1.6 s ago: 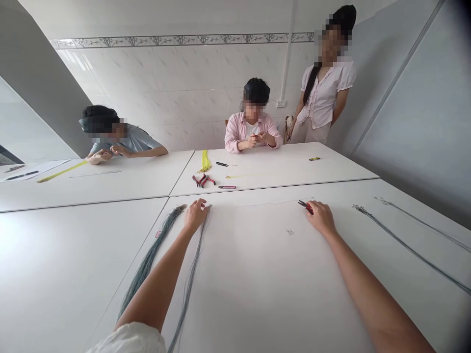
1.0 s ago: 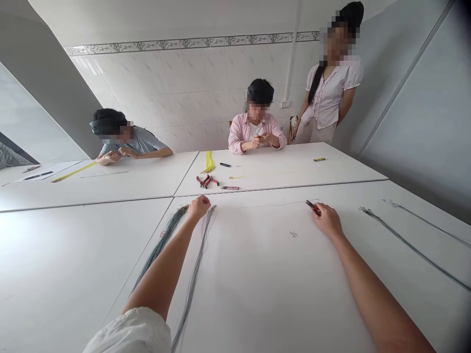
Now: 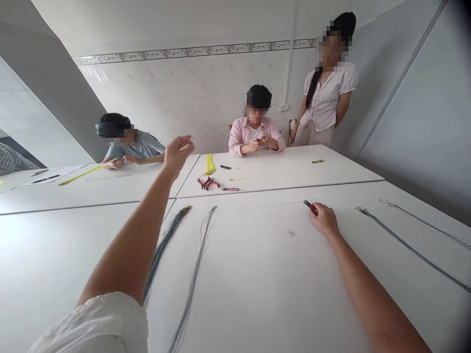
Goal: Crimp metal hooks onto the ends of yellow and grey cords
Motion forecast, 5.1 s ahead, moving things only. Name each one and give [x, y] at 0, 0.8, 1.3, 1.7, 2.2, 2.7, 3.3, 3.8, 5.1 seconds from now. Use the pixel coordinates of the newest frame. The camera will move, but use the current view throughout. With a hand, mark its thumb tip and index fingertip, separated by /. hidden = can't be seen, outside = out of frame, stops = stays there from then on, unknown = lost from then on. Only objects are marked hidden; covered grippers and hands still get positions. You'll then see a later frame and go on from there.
red and black pliers: [311, 207] [301, 202] [261, 216] [279, 201] [279, 202] [285, 203] [284, 202] [296, 197] [261, 212]
thin grey cord with hook: [199, 221] [184, 243] [237, 230] [251, 207] [235, 193] [258, 204] [255, 215] [254, 220] [243, 205]
left hand: [196, 147]/[190, 145] [193, 142]/[204, 136] [241, 212]/[250, 192] [243, 222]/[241, 241] [174, 181]/[189, 172] [246, 211]/[254, 220] [251, 233]/[259, 250] [243, 241]/[258, 259] [238, 201]/[241, 206]
right hand: [313, 211]/[312, 211] [297, 201]/[293, 202] [256, 212]/[247, 213] [265, 200]/[266, 205] [260, 205]/[266, 211] [265, 201]/[269, 208] [264, 202]/[268, 208] [278, 194]/[283, 200] [265, 214]/[259, 213]

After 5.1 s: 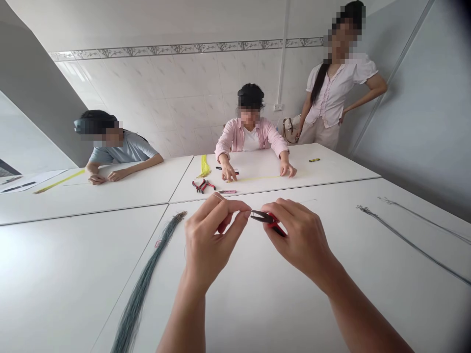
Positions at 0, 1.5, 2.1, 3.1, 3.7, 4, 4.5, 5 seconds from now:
left hand: [242, 210]/[247, 215] [235, 209]/[239, 214] [238, 212]/[244, 217] [234, 214]/[243, 219] stops
right hand: [272, 221]/[266, 221] [266, 219]/[256, 203] [263, 218]/[259, 211] [266, 221]/[261, 219] [264, 223]/[258, 218] [264, 223]/[259, 223] stops

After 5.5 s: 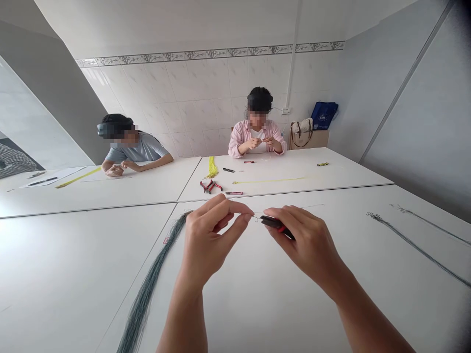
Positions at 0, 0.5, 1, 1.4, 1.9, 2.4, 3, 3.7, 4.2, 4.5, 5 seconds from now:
thin grey cord with hook: [254, 217] [255, 218] [254, 217] [253, 218] [255, 222] [256, 222] [257, 214] [259, 211] stops
left hand: [241, 213]/[248, 217] [243, 214]/[252, 220] [240, 213]/[250, 219] [244, 216]/[247, 224] [243, 220]/[248, 227] [242, 219]/[248, 226] [244, 211]/[252, 217] [249, 210]/[252, 216] stops

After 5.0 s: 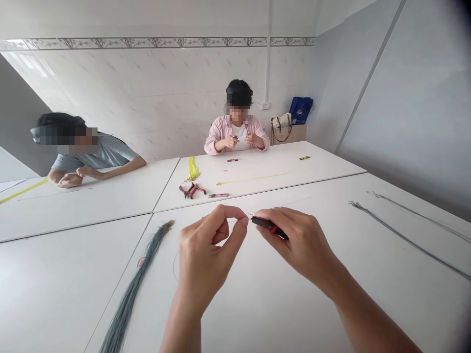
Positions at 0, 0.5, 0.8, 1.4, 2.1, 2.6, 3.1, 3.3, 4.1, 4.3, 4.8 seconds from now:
red and black pliers: [268, 226] [274, 220] [273, 219] [274, 216] [270, 224] [269, 225] [268, 227] [269, 228] [288, 212] [283, 216] [285, 216]
thin grey cord with hook: [249, 219] [175, 262] [176, 260] [176, 261] [178, 258] [179, 257] [179, 259] stops
left hand: [237, 220]/[241, 228] [241, 224]/[253, 229] [240, 225]/[250, 236] [242, 221]/[251, 223] [237, 216]/[240, 224] [238, 217]/[243, 223] [235, 215]/[241, 220] [236, 215]/[242, 219] [244, 217]/[246, 224] [248, 218]/[250, 227] [250, 222]/[254, 226]
right hand: [261, 225]/[257, 226] [261, 221]/[263, 226] [260, 220]/[265, 231] [261, 218]/[271, 231] [260, 227]/[264, 235] [262, 228]/[265, 236] [260, 229]/[265, 237] [258, 232]/[262, 237] [267, 214]/[264, 216] [264, 220]/[269, 228] [265, 219]/[271, 230]

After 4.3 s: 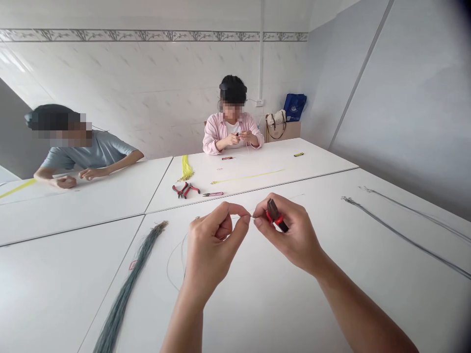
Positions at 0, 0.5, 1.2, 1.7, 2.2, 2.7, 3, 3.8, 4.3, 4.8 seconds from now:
red and black pliers: [276, 215] [278, 215] [276, 212] [281, 211] [294, 193] [319, 183] [312, 193] [306, 191] [300, 193] [303, 194]
thin grey cord with hook: [167, 265] [166, 265] [167, 264] [170, 265] [175, 256] [224, 211] [232, 215] [227, 216] [229, 214] [211, 223]
left hand: [241, 218]/[243, 227] [243, 222]/[247, 226] [243, 222]/[248, 226] [245, 222]/[250, 227] [229, 204]/[244, 211] [223, 212]/[227, 216] [223, 219]/[226, 221] [217, 218]/[220, 215] [220, 220]/[227, 215] [208, 276]/[212, 265]
right hand: [257, 219]/[261, 227] [258, 218]/[264, 229] [258, 219]/[267, 228] [262, 219]/[272, 227] [277, 198]/[282, 204] [312, 186]/[312, 189] [306, 195]/[309, 195] [303, 195]/[306, 191] [298, 197]/[300, 193] [301, 198]/[304, 195]

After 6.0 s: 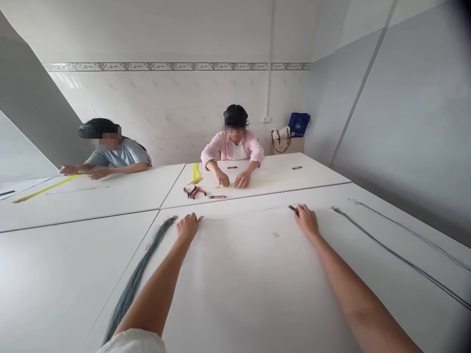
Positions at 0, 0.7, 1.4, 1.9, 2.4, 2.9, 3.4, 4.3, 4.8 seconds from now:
thin grey cord with hook: hidden hidden hidden hidden hidden hidden [174, 266] [175, 247] [156, 193]
left hand: [199, 221]/[196, 221] [195, 217]/[190, 215] [192, 211]/[188, 210] [192, 204]/[189, 204] [194, 210]/[191, 210] [195, 208]/[192, 209] [192, 208]/[189, 207] [179, 160]/[181, 162] [143, 96]/[147, 85]

